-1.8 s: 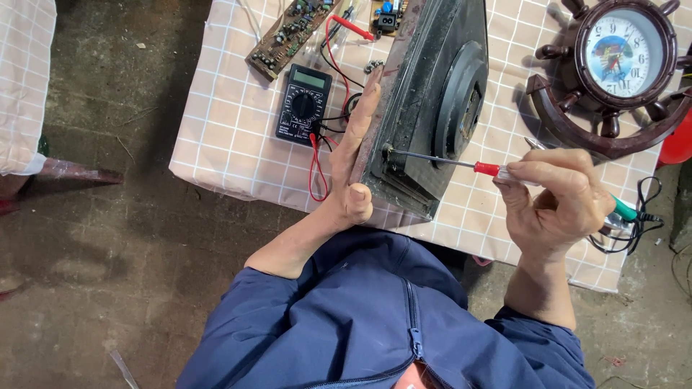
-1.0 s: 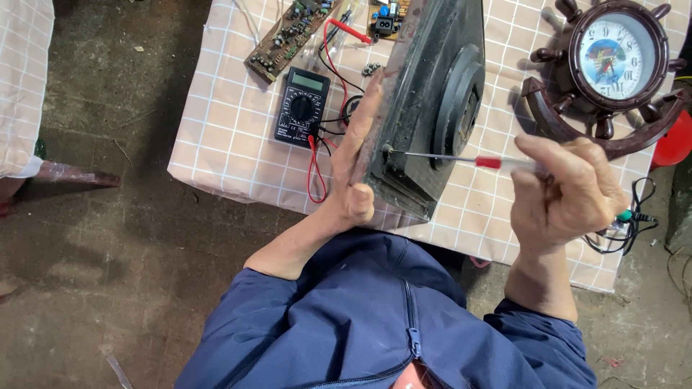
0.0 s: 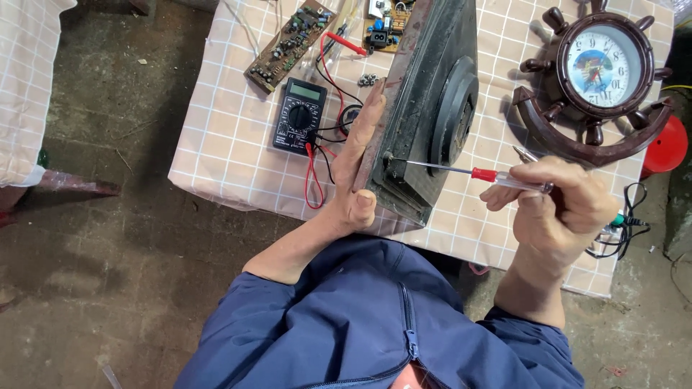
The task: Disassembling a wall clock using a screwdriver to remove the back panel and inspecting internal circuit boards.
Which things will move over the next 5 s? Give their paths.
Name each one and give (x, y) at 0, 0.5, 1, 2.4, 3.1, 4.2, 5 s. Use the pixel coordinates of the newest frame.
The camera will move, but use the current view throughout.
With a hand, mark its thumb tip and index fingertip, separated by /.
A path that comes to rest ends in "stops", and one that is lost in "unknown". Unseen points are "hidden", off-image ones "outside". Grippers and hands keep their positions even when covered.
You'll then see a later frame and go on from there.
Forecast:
rectangular brown wall clock with black back: (426, 104) (434, 105) (439, 105) (444, 106) stops
screwdriver with red and clear handle: (482, 174) (491, 176) (496, 172) (508, 174) (505, 180) (508, 183) (512, 184)
left hand: (364, 194)/(376, 108) (373, 198)/(386, 110) (377, 200)/(391, 110) (390, 208)/(407, 114) (388, 209)/(404, 115) (395, 211)/(409, 117) (396, 207)/(410, 118)
right hand: (528, 187)/(517, 166) (534, 191)/(511, 177) (526, 163)/(522, 164) (523, 176)/(534, 173) (535, 184)/(556, 173) (525, 199)/(531, 180) (538, 189)/(563, 183)

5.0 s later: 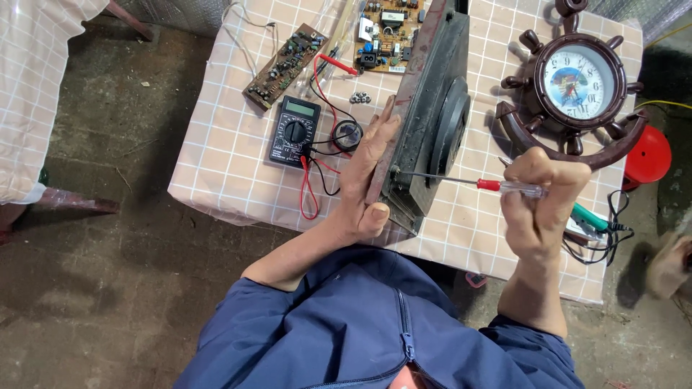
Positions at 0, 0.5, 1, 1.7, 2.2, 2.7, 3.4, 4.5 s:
rectangular brown wall clock with black back: (424, 117) (420, 117) (423, 117) (425, 119) (423, 120) (424, 120) (434, 117) (468, 121)
screwdriver with red and clear handle: (487, 185) (481, 183) (486, 188) (488, 184) (481, 190) (481, 189) (485, 192) (519, 191)
right hand: (510, 188)/(531, 182) (511, 192)/(502, 183) (510, 196)/(498, 185) (527, 190)/(510, 183) (516, 198)/(521, 192) (529, 195)/(517, 192) (539, 199)/(523, 196) (549, 202)/(548, 187)

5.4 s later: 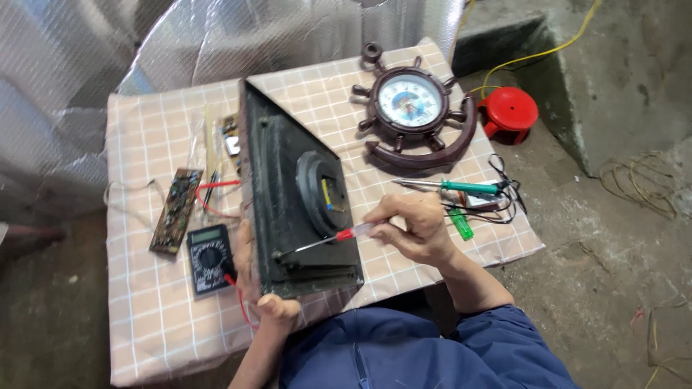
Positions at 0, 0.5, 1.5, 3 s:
rectangular brown wall clock with black back: (294, 199) (264, 204) (255, 211) (408, 174)
left hand: (275, 302)/(269, 297) (256, 299)/(246, 224) (248, 297)/(236, 233) (493, 251)/(489, 180)
right hand: (371, 229)/(365, 220) (377, 220)/(370, 210) (360, 227)/(369, 223) (413, 252)/(439, 223)

